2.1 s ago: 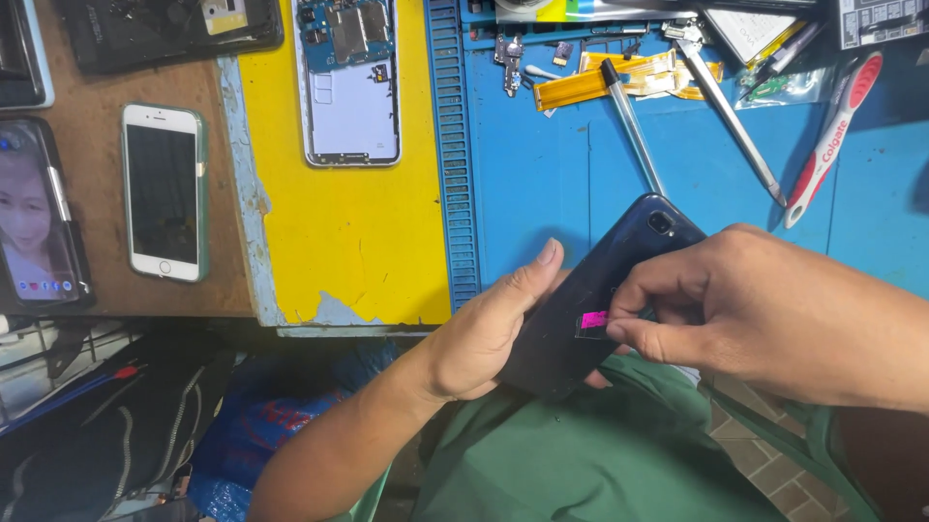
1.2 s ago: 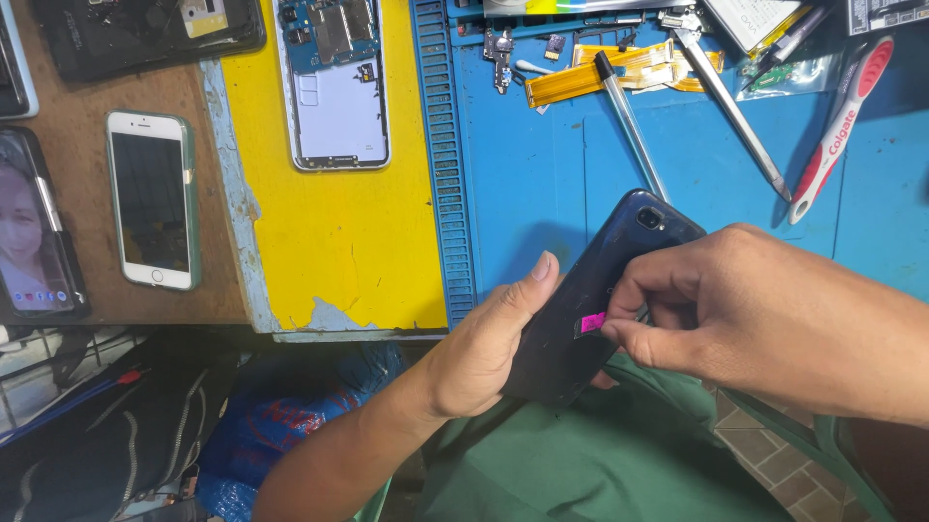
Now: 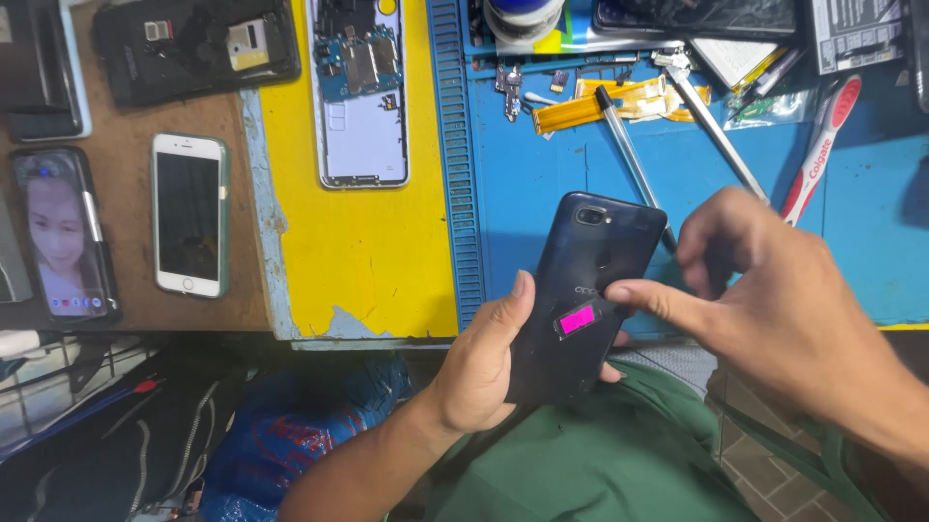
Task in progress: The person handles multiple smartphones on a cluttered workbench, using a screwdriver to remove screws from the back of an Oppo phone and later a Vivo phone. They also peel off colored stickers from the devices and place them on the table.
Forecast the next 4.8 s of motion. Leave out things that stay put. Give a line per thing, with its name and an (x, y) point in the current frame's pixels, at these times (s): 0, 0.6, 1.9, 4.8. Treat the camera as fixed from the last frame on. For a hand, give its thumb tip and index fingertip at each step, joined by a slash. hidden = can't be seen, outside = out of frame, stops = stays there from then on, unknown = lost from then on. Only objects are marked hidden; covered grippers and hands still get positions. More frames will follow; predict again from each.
dark Oppo phone with pink sticker: (584, 297) (586, 299) (156, 204) hidden
white iPhone in green case: (190, 215) (190, 215) hidden (57, 240)
left hand: (522, 277)/(610, 302) (515, 277)/(618, 283) (209, 226)/(79, 183) (133, 252)/(16, 212)
right hand: (616, 305)/(684, 262) (573, 327)/(599, 256) (722, 226)/(698, 205) (734, 232)/(716, 216)

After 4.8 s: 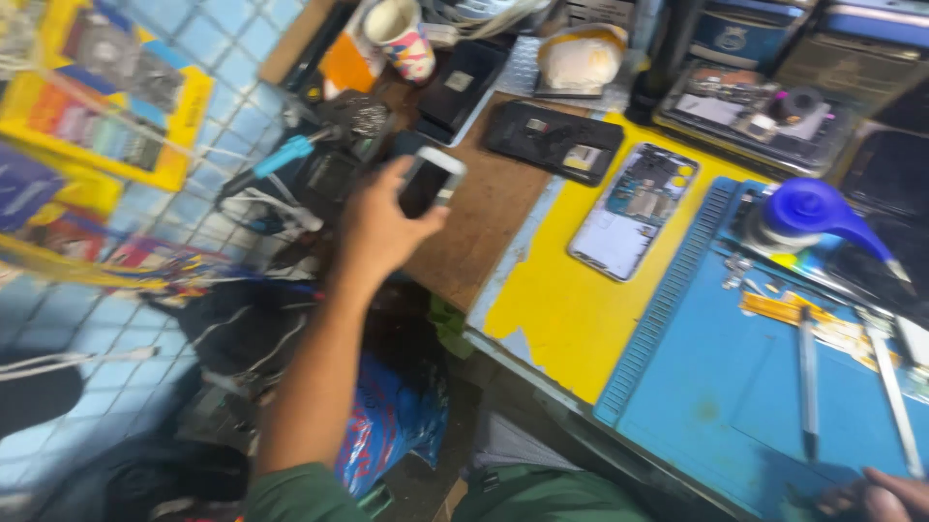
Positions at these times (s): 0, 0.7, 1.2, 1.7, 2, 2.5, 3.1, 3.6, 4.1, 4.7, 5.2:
white iPhone in green case: (425, 186) (397, 172) (395, 165) (397, 178) stops
black Vivo phone with green sticker: hidden hidden hidden hidden hidden hidden outside (833, 260) (821, 261) (828, 279) (827, 283)
left hand: (446, 215)/(413, 160) (419, 192)/(369, 143) (419, 190)/(377, 140) (501, 212)/(497, 173) (808, 295)/(796, 290) (833, 299)/(798, 300) (830, 288)/(815, 286) (832, 213)/outside (775, 181)/outside (788, 202)/outside (790, 205)/outside
right hand: (877, 498)/(863, 472) (868, 494)/(850, 474) (879, 495)/(861, 474) (875, 495)/(852, 473) (890, 501)/(867, 480) outside outside (735, 380)/(792, 344) outside/(918, 376) outside/(914, 376) outside/(919, 374)

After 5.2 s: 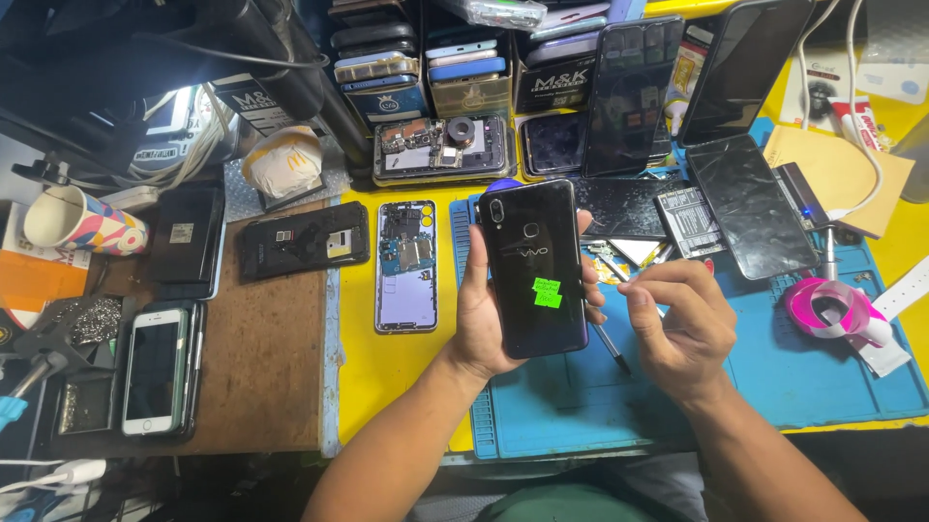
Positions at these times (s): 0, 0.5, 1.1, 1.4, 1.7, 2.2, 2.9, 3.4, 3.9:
black Vivo phone with green sticker: (534, 268) (544, 275) (550, 268) (544, 271) (544, 269) (546, 275) (558, 275) stops
left hand: (475, 228)/(587, 219) (491, 229)/(595, 231) (493, 229)/(593, 238) (484, 230)/(582, 241) (483, 230)/(583, 237) (494, 235)/(588, 246) (500, 236)/(596, 243) stops
right hand: (639, 286)/(628, 291) outside/(927, 237) outside unknown

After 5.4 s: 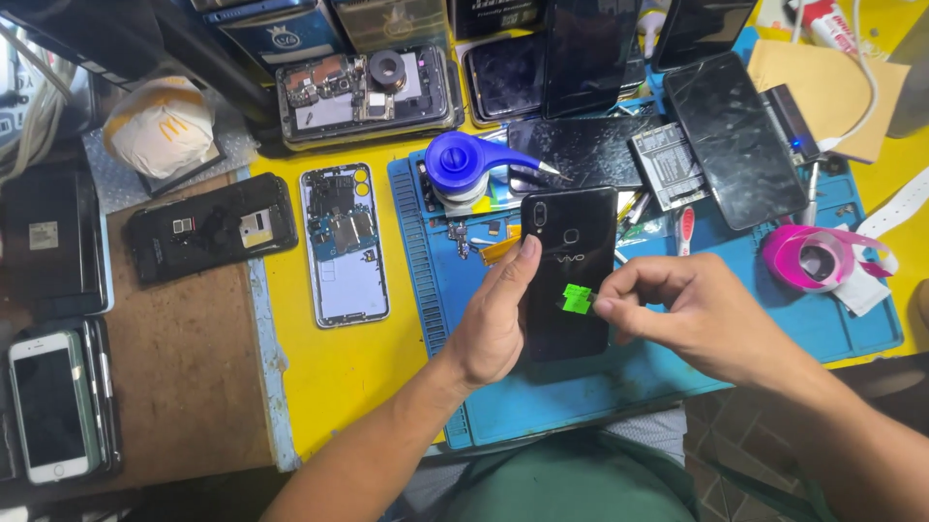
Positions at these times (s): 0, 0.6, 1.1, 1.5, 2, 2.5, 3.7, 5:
black Vivo phone with green sticker: (566, 273) (571, 271) (572, 272) (572, 273) (572, 273) (573, 269) (566, 261) (507, 227)
left hand: (531, 241)/(558, 214) (559, 258)/(589, 228) (584, 291)/(592, 244) (579, 291)/(583, 250) (585, 294)/(583, 238) (568, 308)/(586, 244) (565, 303)/(574, 240) (533, 263)/(528, 192)
right hand: (599, 308)/(600, 318) (600, 306)/(603, 318) (602, 304)/(606, 319) (604, 304)/(607, 320) (601, 303)/(608, 320) (584, 294)/(611, 311) (577, 286)/(623, 262) (550, 234)/(557, 207)

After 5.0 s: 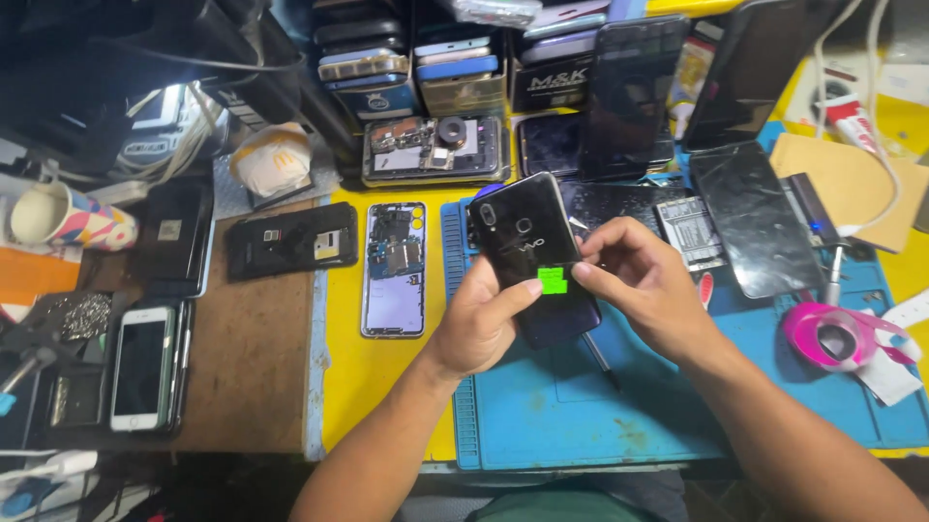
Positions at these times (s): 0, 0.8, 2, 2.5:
black Vivo phone with green sticker: (537, 260) (484, 328) (141, 349) (138, 353)
left hand: (555, 292)/(557, 231) (466, 330)/(505, 285) (197, 359)/(107, 318) (193, 358)/(96, 328)
right hand: (575, 271)/(583, 249) (594, 282)/(608, 307) (581, 315)/(588, 323) (591, 326)/(598, 332)

